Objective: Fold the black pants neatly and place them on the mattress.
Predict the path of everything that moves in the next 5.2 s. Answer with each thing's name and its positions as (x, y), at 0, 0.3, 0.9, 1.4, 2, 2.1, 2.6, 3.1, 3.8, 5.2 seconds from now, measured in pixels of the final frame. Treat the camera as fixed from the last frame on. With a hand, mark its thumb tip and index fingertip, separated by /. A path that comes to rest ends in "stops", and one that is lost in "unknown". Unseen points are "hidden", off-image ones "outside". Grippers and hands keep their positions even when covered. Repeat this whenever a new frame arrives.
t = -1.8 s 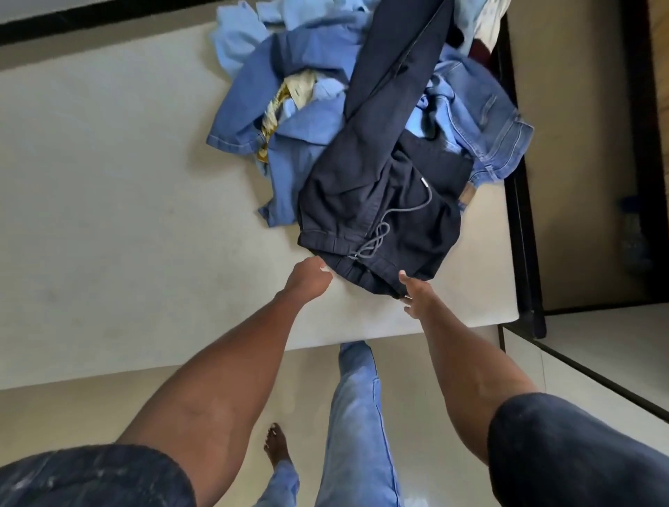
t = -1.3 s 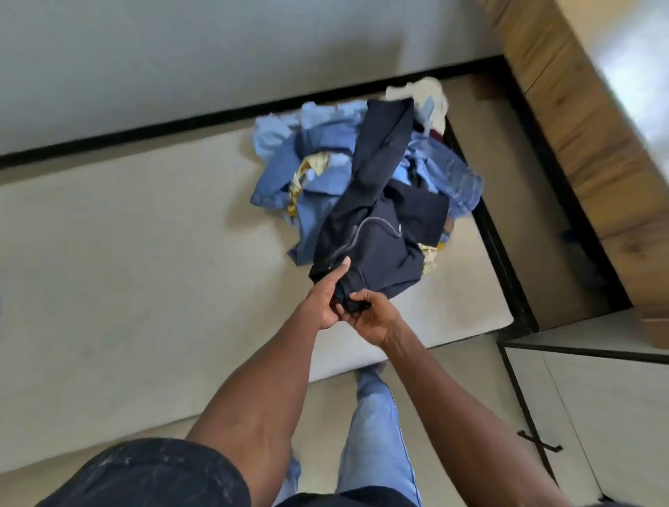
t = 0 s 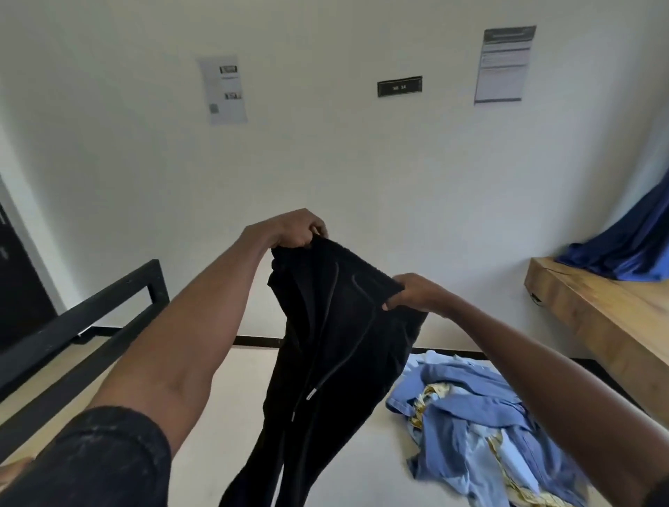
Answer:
black drawstring pants: (329, 345) (339, 323) (333, 333) (332, 335) (339, 298) (336, 309) (330, 360) (329, 363) (323, 326) (322, 350)
left hand: (302, 244)/(324, 247) (283, 242)/(283, 239) (277, 264)/(276, 257) (280, 265)/(277, 263) (281, 210)/(276, 213) (287, 222)/(274, 220) (325, 275)/(321, 272) (327, 264)/(329, 266) (332, 224)/(326, 214) (241, 266)/(241, 259)
right hand: (388, 308)/(387, 300) (392, 243)/(397, 244) (371, 267)/(368, 261) (374, 282)/(377, 278) (385, 213)/(395, 216) (379, 227)/(392, 230) (338, 278)/(345, 276) (330, 267)/(338, 259) (330, 216)/(337, 207) (372, 340)/(388, 352)

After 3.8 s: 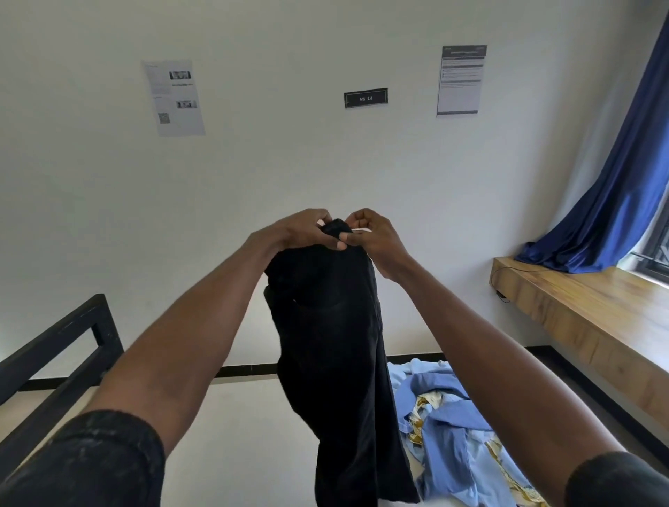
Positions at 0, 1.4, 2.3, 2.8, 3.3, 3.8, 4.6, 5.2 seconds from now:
black drawstring pants: (334, 361) (333, 387) outside outside outside outside outside outside
left hand: (344, 247)/(334, 236) (233, 302)/(230, 294) outside outside outside outside (396, 482)/(401, 500) (368, 498)/(369, 494)
right hand: (340, 238)/(348, 228) (388, 368)/(406, 379) outside/(284, 502) outside outside outside outside outside

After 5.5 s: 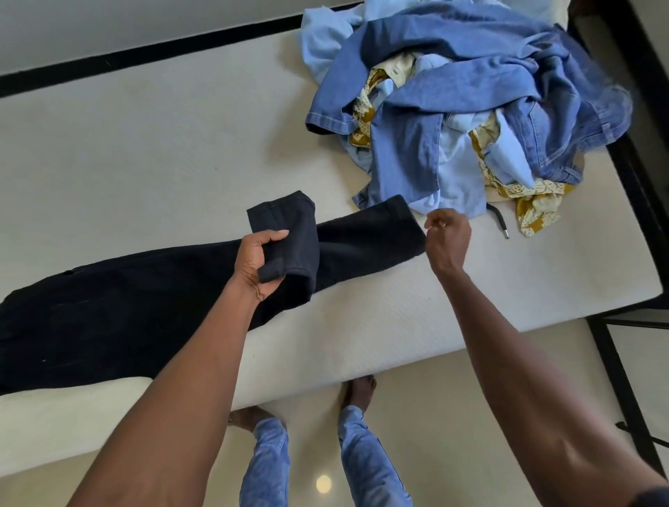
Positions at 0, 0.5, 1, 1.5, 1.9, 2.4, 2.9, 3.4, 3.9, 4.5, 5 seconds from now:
black drawstring pants: (172, 303) (197, 300) (214, 296) (214, 296) (204, 297) (151, 309) (140, 311) (140, 310) (140, 312) (55, 329) (80, 326)
left hand: (289, 237)/(296, 230) (363, 238)/(363, 231) (360, 250)/(345, 237) (348, 299)/(324, 266) (339, 276)/(326, 271) (256, 251)/(262, 256) (192, 296)/(192, 287) (187, 295)/(165, 281) (219, 304)/(206, 276) (103, 262)/(159, 273) (93, 295)/(94, 291)
right hand: (439, 233)/(422, 227) (396, 237)/(411, 241) (424, 232)/(424, 254) (412, 234)/(417, 233) (413, 235)/(422, 240) (232, 287)/(236, 282) (254, 294)/(266, 270) (245, 298)/(259, 267) (279, 279)/(287, 255) (132, 299)/(145, 294) (132, 310)/(153, 278)

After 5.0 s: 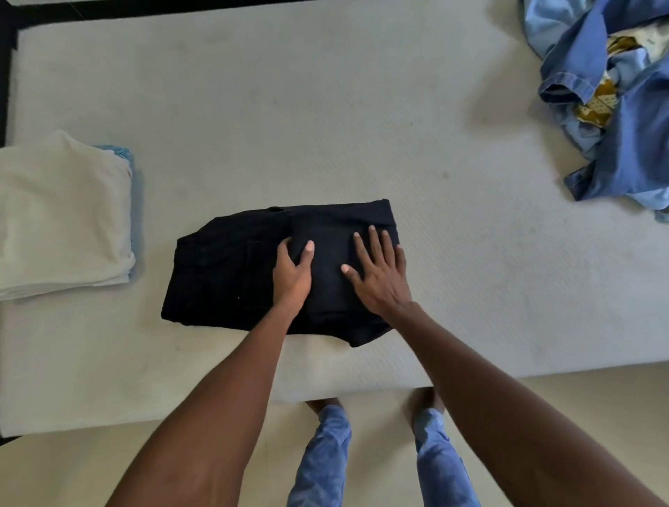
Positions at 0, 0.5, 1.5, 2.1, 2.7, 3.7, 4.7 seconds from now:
black drawstring pants: (282, 272) (289, 269) (294, 274) (248, 286) (218, 282) (224, 277) (60, 376)
left hand: (310, 240)/(294, 237) (411, 299)/(395, 260) (414, 286)/(366, 260) (323, 276)/(314, 251) (170, 267)/(172, 269) (190, 270)/(165, 270) (11, 386)/(25, 380)
right hand: (345, 264)/(360, 233) (405, 222)/(397, 204) (385, 213)/(393, 202) (298, 202)/(306, 213) (227, 275)/(235, 241) (235, 263)/(273, 254) (74, 386)/(94, 365)

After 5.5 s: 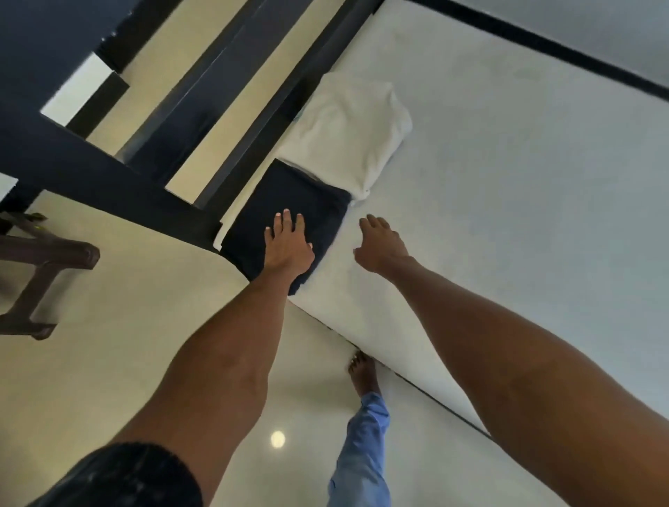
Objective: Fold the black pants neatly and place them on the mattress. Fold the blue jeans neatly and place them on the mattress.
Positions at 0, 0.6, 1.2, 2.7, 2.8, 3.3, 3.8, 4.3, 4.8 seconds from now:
left hand: (309, 242)/(296, 212) outside outside outside outside unknown
right hand: (360, 249)/(364, 221) outside outside outside outside unknown

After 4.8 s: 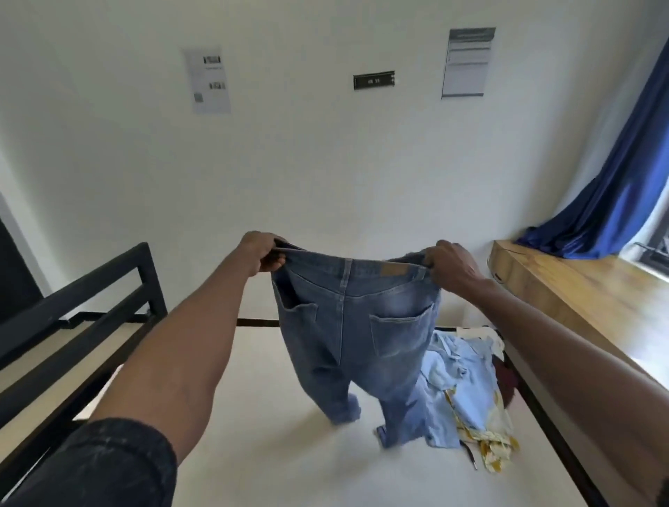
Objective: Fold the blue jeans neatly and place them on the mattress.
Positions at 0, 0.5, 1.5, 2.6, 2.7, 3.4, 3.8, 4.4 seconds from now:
blue jeans: (355, 335) (313, 327) (323, 281) (329, 298) (332, 295) (346, 237) (333, 266) (323, 276)
left hand: (273, 247)/(287, 248) (243, 236)/(247, 233) (255, 185)/(264, 181) (266, 189)/(266, 186) (267, 180)/(268, 179) (331, 97)/(332, 99) (333, 133)/(337, 139) (301, 157)/(282, 151)
right hand: (439, 268)/(423, 267) (347, 263)/(359, 266) (398, 183)/(388, 168) (400, 200)/(399, 192) (402, 194)/(405, 186) unknown

